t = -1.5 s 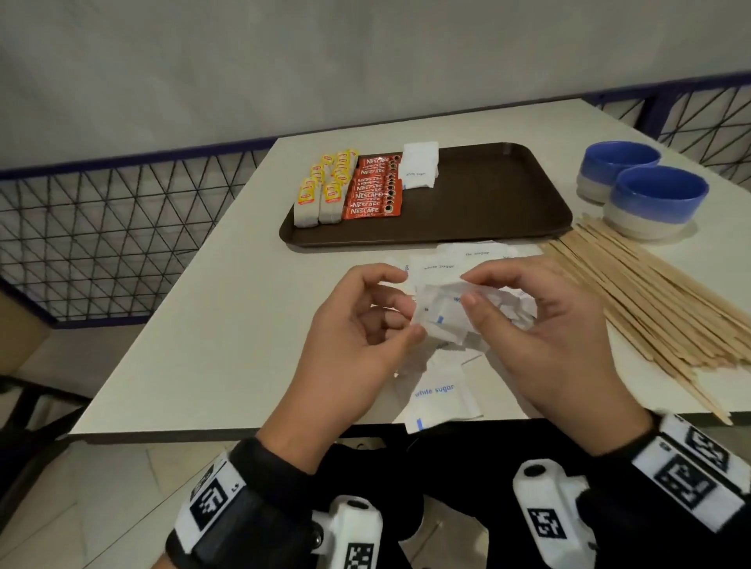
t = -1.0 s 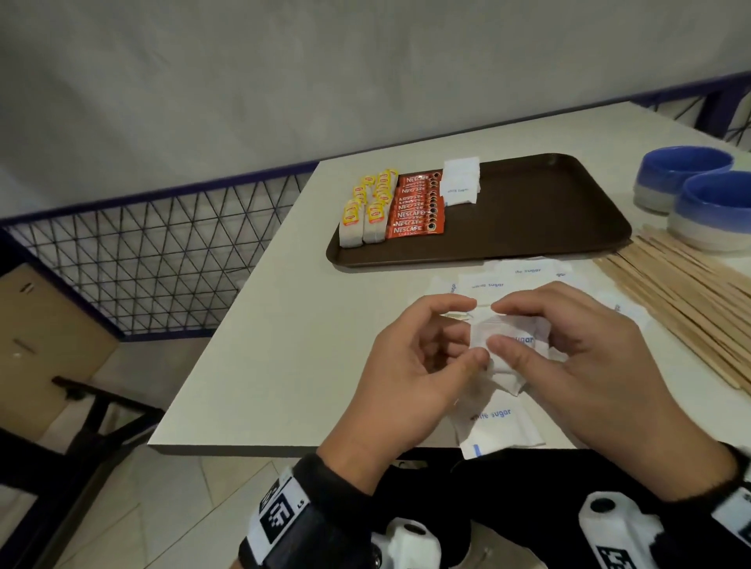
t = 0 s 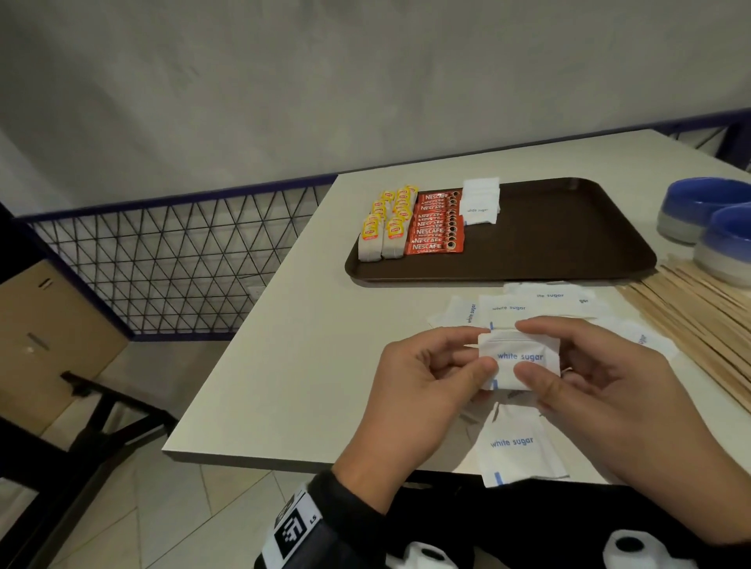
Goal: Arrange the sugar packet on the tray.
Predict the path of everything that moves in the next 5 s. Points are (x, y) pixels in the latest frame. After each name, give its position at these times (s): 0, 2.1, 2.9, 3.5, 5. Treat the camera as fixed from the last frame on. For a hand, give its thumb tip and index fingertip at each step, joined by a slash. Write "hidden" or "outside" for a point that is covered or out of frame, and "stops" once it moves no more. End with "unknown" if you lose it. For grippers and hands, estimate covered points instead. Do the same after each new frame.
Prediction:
white sugar packets: (519, 358) hidden (477, 215) stops
white sugar packets: (516, 448) (516, 448) (516, 448) (520, 447) (482, 357)

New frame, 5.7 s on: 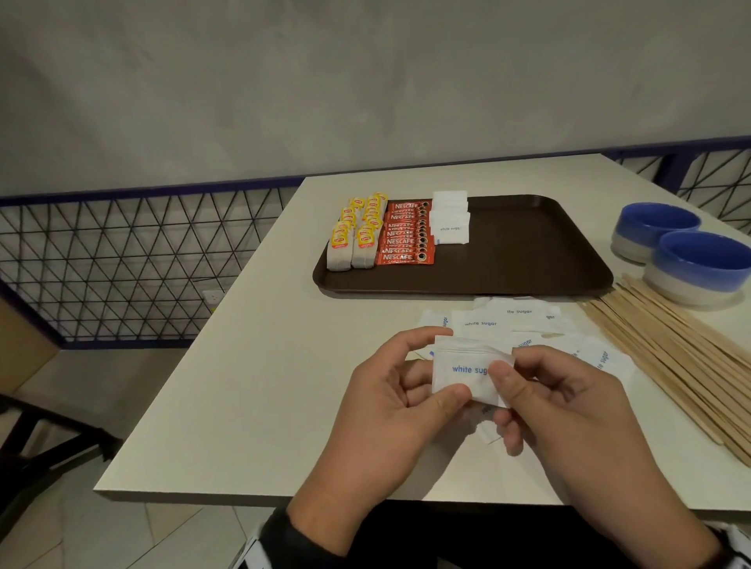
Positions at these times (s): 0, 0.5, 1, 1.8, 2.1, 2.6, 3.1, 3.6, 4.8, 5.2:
white sugar packets: (472, 371) (478, 376) (478, 377) (459, 236) stops
left hand: (463, 393)/(452, 336) (464, 393)/(474, 355) (461, 394)/(476, 362) (463, 393)/(467, 380) (465, 401)/(472, 393) (463, 397)/(471, 392) (430, 368)/(434, 359) (442, 377)/(450, 361) (442, 382)/(456, 367) (448, 375)/(453, 368)
right hand: (498, 366)/(488, 370) (513, 354)/(490, 363) (475, 395)/(464, 373) (469, 236)/(469, 234) (444, 240)/(461, 226) (456, 247)/(462, 224) (458, 315)/(476, 308) (467, 382)/(476, 345) (469, 397)/(499, 341) (464, 390)/(489, 353)

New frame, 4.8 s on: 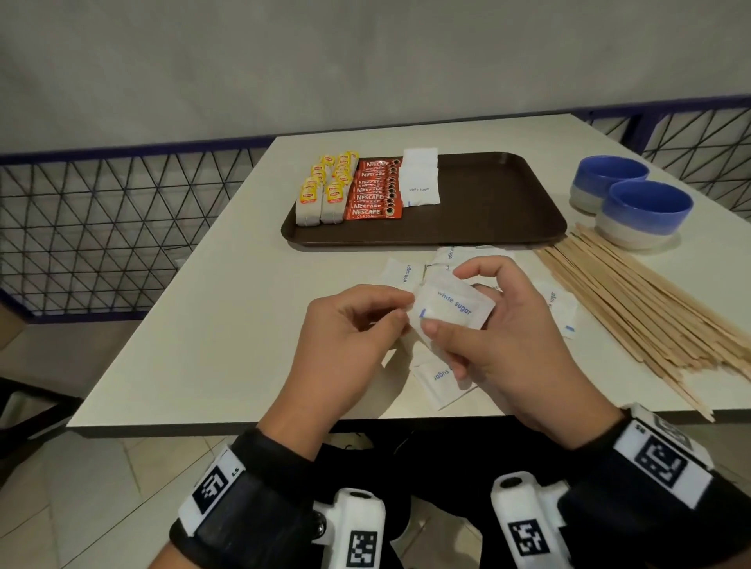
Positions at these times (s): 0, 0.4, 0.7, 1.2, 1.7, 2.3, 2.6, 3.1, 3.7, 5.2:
white sugar packets: (453, 307) (437, 301) (427, 299) (423, 305) (426, 301) (426, 303) (424, 304) (431, 268) (424, 195) (419, 196)
left hand: (400, 318)/(413, 304) (404, 310)/(409, 303) (404, 312)/(393, 286) (413, 319)/(414, 294) (413, 312)/(419, 295) (415, 314)/(420, 297) (415, 314)/(420, 298) (412, 306)/(406, 277) (409, 317)/(414, 314) (340, 313)/(351, 275)
right hand: (422, 328)/(450, 276) (416, 320)/(440, 286) (436, 300)/(445, 271) (435, 305)/(432, 287) (438, 307)/(434, 306) (445, 302)/(437, 311) (452, 286)/(446, 299) (438, 261)/(433, 263) (434, 192)/(434, 191) (384, 279)/(399, 260)

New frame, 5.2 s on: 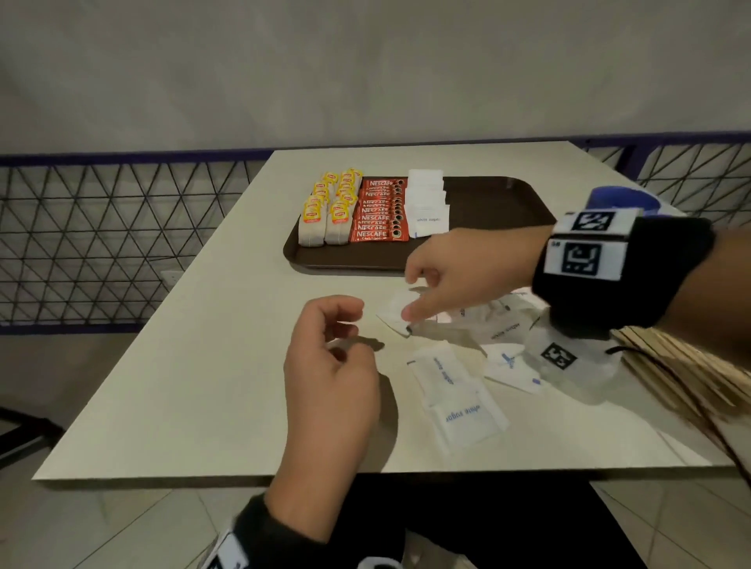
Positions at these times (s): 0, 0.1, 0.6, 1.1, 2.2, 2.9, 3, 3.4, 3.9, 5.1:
white sugar packets: (401, 312) (401, 312) (405, 295) (430, 328) (429, 328) (432, 329) (432, 329) (503, 231) hidden hidden
left hand: (352, 348)/(368, 308) (347, 350)/(354, 305) (358, 336)/(363, 308) (414, 333)/(423, 313) (418, 343)/(426, 325) (411, 339)/(415, 319) (412, 341)/(419, 323) (421, 356)/(420, 351) unknown
right hand: (399, 310)/(412, 288) (392, 331)/(400, 293) (401, 303)/(399, 294) (421, 337)/(414, 302) (444, 317)/(452, 294) (447, 328)/(444, 323) (443, 335)/(437, 330) (517, 230)/(510, 227) unknown

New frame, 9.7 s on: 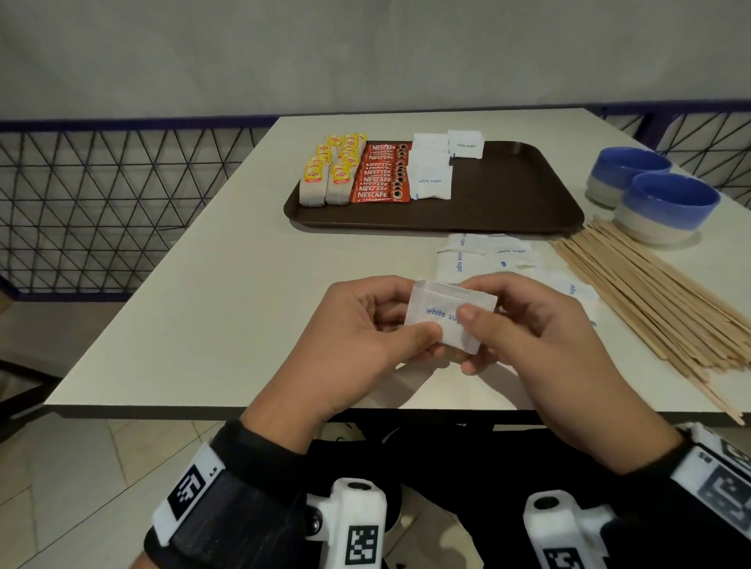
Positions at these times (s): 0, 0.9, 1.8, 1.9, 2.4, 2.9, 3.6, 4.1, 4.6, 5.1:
white sugar packet: (449, 316) hidden hidden hidden hidden (470, 141) stops
white sugar packets: hidden hidden hidden hidden hidden (514, 354) (478, 300) (396, 283) (420, 284) (420, 297)

